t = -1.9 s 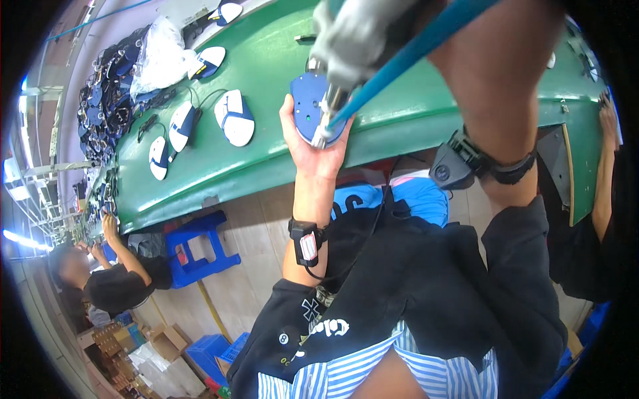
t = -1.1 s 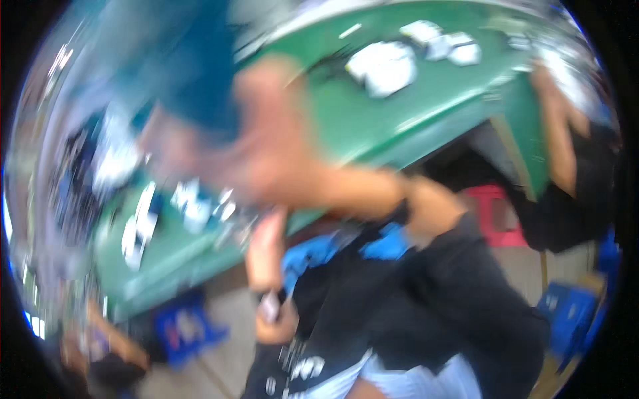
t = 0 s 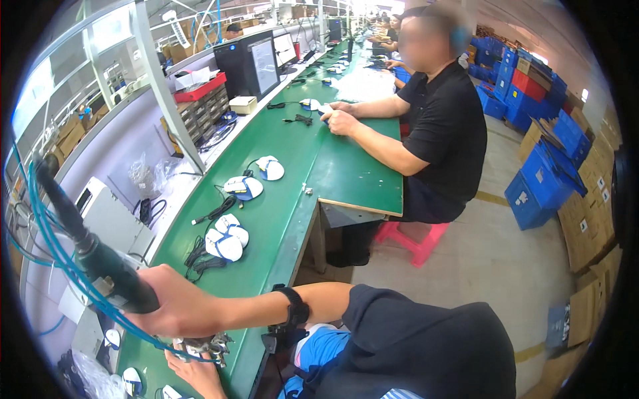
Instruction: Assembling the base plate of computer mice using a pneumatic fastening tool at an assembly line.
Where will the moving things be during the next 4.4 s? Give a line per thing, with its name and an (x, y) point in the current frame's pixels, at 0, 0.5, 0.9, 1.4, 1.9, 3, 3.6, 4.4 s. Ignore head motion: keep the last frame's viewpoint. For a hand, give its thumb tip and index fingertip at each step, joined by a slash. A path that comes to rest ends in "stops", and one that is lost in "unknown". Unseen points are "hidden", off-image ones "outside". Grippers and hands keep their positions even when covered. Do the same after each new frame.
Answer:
pneumatic screwdriver with blue hoses: (125, 284) (154, 283) (195, 254) (169, 324) (130, 356) (131, 373) (132, 368) (133, 376)
white and blue wired mouse: (183, 349) (170, 336) (185, 283) (185, 283) (185, 283) (185, 283) (185, 283) hidden
white and blue wired mouse: (173, 393) (173, 393) (173, 393) (170, 396) (191, 390) (188, 390) (188, 387) (190, 386)
left hand: (201, 349)/(174, 343) (178, 338)/(154, 330) (188, 354)/(163, 349) (193, 379)/(165, 381) (188, 378)/(196, 352) (185, 380)/(192, 358) (183, 379)/(191, 358) (184, 375)/(189, 355)
right hand: (127, 318)/(134, 309) (150, 324)/(147, 309) (206, 282)/(185, 279) (151, 323)/(154, 309) (83, 350)/(83, 333) (72, 341)/(109, 354) (70, 331)/(95, 344) (71, 340)/(90, 352)

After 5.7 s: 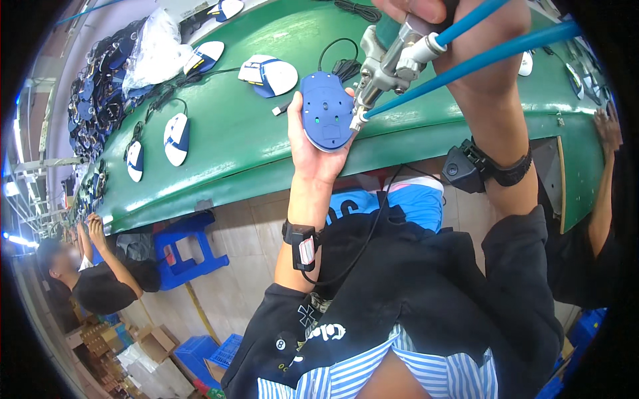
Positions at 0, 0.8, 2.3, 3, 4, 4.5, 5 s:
pneumatic screwdriver with blue hoses: (409, 40) (422, 41) (572, 109) (528, 82) outside (291, 2) outside
white and blue wired mouse: (326, 111) (325, 109) (337, 99) (451, 46) stops
white and blue wired mouse: (269, 76) (269, 76) (269, 76) (257, 106) (335, 122) stops
left hand: (292, 95)/(331, 83) (294, 96)/(330, 84) (327, 121)/(300, 89) (283, 113)/(267, 92) (294, 94)/(327, 81) unknown

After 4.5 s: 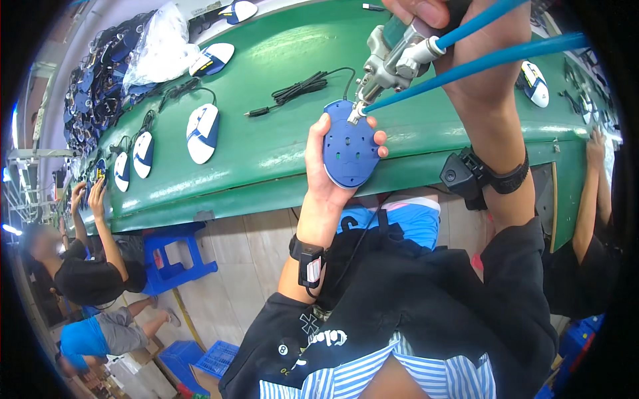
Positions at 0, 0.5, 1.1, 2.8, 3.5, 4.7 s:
pneumatic screwdriver with blue hoses: (409, 40) (431, 27) (387, 40) hidden (444, 88) (425, 122)
white and blue wired mouse: (352, 141) (352, 141) (350, 142) (356, 144) (345, 135) (340, 122)

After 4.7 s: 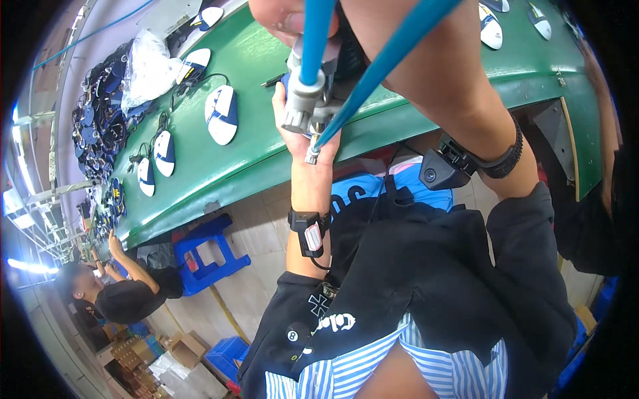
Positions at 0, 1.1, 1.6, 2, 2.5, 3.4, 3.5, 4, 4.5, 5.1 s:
pneumatic screwdriver with blue hoses: (319, 70) (540, 55) (525, 48) outside outside outside outside (253, 6) (227, 29) (251, 57)
white and blue wired mouse: (300, 95) (358, 28) (472, 1) stops
white and blue wired mouse: (222, 115) (222, 115) (228, 102) (270, 92) (265, 110) (283, 103) (282, 103) (291, 101) (297, 102) (303, 106)
left hand: (278, 91)/(303, 74) (367, 51)/(329, 26) (254, 116)/(224, 90) (261, 93)/(294, 71) (286, 92)/(325, 75) (284, 90)/(326, 71) (281, 90)/(324, 72) (279, 94)/(323, 74) (279, 94)/(320, 74) (285, 99)/(322, 79)

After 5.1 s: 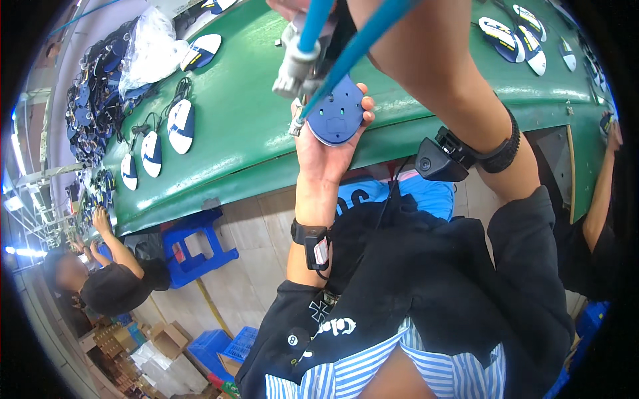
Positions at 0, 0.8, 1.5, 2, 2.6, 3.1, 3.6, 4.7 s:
pneumatic screwdriver with blue hoses: (315, 45) (384, 39) (381, 63) (320, 93) (607, 162) (595, 127) outside outside
white and blue wired mouse: (334, 108) (325, 101) (317, 98) (301, 106) (400, 81) stops
white and blue wired mouse: (181, 126) (181, 126) (181, 126) (181, 126) (181, 126) (186, 129) (264, 154) (270, 154)
left hand: (301, 96)/(342, 80) (287, 95)/(328, 74) (289, 94)/(319, 74) (278, 95)/(311, 70) (302, 31)/(262, 16) (209, 116)/(190, 98) (275, 92)/(324, 75) (266, 100)/(315, 89)

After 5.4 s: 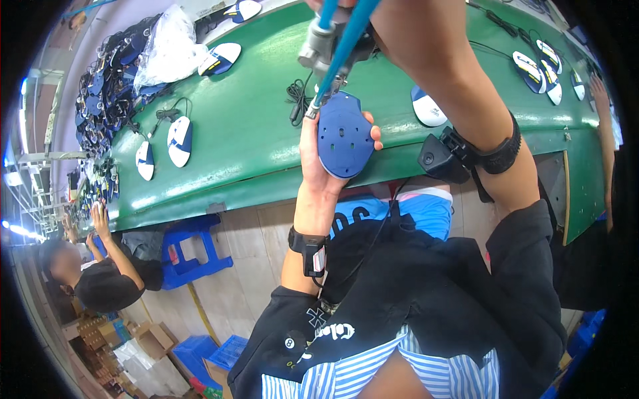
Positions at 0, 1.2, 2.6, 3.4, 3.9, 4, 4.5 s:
pneumatic screwdriver with blue hoses: (334, 40) (378, 62) (383, 72) (505, 21) hidden hidden hidden
white and blue wired mouse: (343, 135) (335, 126) (322, 138) (340, 74) (408, 78) stops
left hand: (308, 105)/(351, 100) (299, 103)/(340, 94) (299, 106)/(343, 95) (357, 66)/(315, 44) (327, 203)/(316, 192) (335, 209)/(330, 203) (411, 249)/(415, 236)

